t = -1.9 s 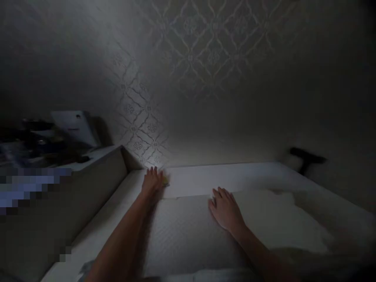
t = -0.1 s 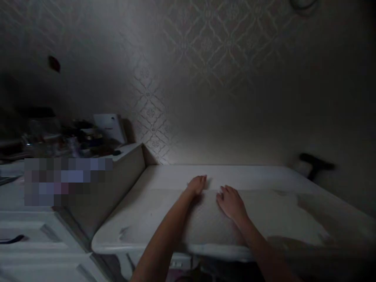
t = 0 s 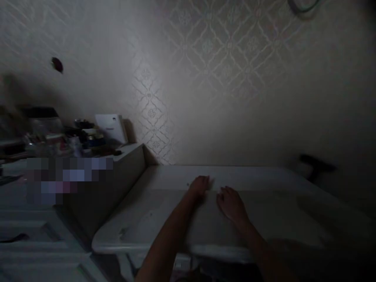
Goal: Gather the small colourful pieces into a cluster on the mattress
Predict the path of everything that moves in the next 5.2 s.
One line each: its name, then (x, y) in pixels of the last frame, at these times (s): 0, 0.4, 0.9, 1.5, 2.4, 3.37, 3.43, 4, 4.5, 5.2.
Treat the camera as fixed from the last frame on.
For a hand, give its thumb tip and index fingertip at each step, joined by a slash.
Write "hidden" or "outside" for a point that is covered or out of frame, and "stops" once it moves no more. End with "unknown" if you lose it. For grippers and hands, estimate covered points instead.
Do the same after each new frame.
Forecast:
left hand: (207, 176)/(208, 182) (205, 179)/(204, 177) (203, 170)/(206, 178) (188, 167)/(196, 171) (203, 165)/(211, 170) (192, 182)/(190, 178) stops
right hand: (220, 195)/(220, 189) (220, 195)/(220, 190) (220, 195)/(220, 190) (219, 195)/(220, 190) (220, 195)/(220, 190) (218, 192)/(215, 184) (220, 192)/(217, 185) (257, 178)/(254, 181) (252, 178)/(246, 176) (221, 190)/(212, 186)

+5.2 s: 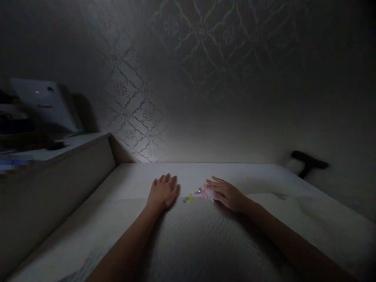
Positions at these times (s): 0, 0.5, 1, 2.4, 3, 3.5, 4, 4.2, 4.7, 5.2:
right hand: (213, 194)/(203, 189) (218, 192)/(210, 187) (243, 179)/(242, 184) (210, 200)/(201, 193) (207, 202)/(200, 189) (203, 204)/(197, 189) (199, 197)/(196, 186) (201, 195)/(199, 184) (201, 195)/(199, 185) (202, 194)/(201, 181)

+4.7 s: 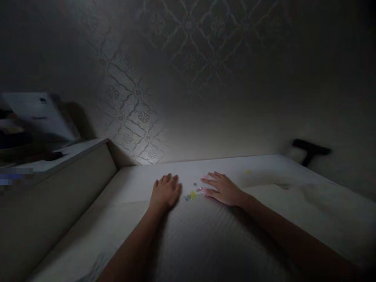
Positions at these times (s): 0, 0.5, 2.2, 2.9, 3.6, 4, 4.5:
small yellow pieces: (193, 195) (193, 195) (193, 195) (193, 195) hidden hidden (248, 178)
right hand: (204, 192)/(201, 182) (204, 191)/(202, 178) (250, 167)/(246, 169) (239, 169)/(237, 170) (200, 215)/(190, 201) (238, 213)/(228, 199) (248, 185)/(241, 180)

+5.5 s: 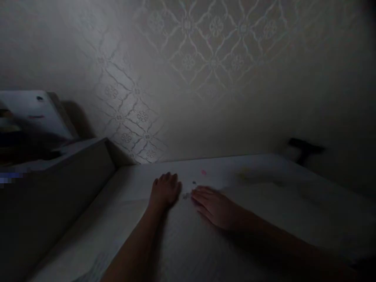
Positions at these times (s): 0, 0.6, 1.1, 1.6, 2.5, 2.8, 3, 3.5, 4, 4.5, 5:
small pink pieces: (204, 189) (204, 189) (204, 189) (202, 186) (240, 175) (251, 171) stops
right hand: (197, 209)/(188, 199) (250, 184)/(244, 186) (210, 203)/(201, 192) (201, 189)/(198, 177) (258, 197)/(250, 189) (253, 179)/(248, 175) (251, 179)/(246, 178) (195, 210)/(191, 193) (201, 213)/(199, 204) (250, 188)/(248, 189) (249, 186)/(243, 184)

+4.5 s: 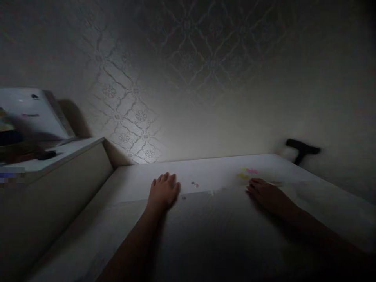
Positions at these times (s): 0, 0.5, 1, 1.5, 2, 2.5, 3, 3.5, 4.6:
right hand: (248, 188)/(246, 189) (247, 186)/(241, 184) (185, 200)/(183, 190) (189, 204)/(187, 192) (194, 208)/(192, 188) (182, 222)/(185, 200) (253, 200)/(251, 196) unknown

